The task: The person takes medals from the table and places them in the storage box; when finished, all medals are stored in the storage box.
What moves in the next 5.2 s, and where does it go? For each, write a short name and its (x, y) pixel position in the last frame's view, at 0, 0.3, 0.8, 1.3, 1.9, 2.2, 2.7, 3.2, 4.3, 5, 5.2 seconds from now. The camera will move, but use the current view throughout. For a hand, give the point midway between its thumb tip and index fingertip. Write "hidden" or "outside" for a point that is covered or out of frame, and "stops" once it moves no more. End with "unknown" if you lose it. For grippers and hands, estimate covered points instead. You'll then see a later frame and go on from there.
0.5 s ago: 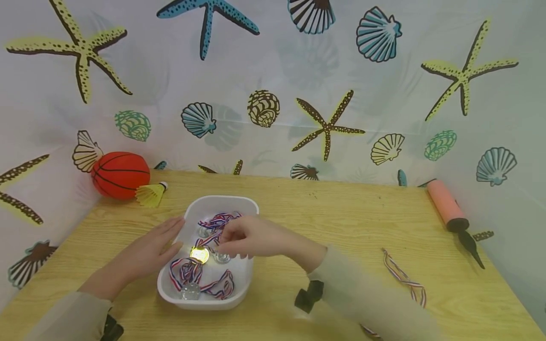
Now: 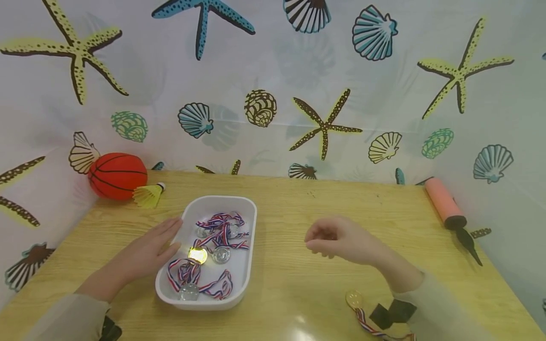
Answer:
gold medal with striped ribbon: (354, 300) (354, 300) (354, 300) (354, 304) (354, 303) (355, 303) (352, 298) (351, 298) (348, 189) (235, 76) (214, 128)
right hand: (290, 238) (320, 253) (331, 279) (332, 288) (333, 290) (333, 291) (333, 286) (329, 285) (332, 186) (237, 90) (217, 132)

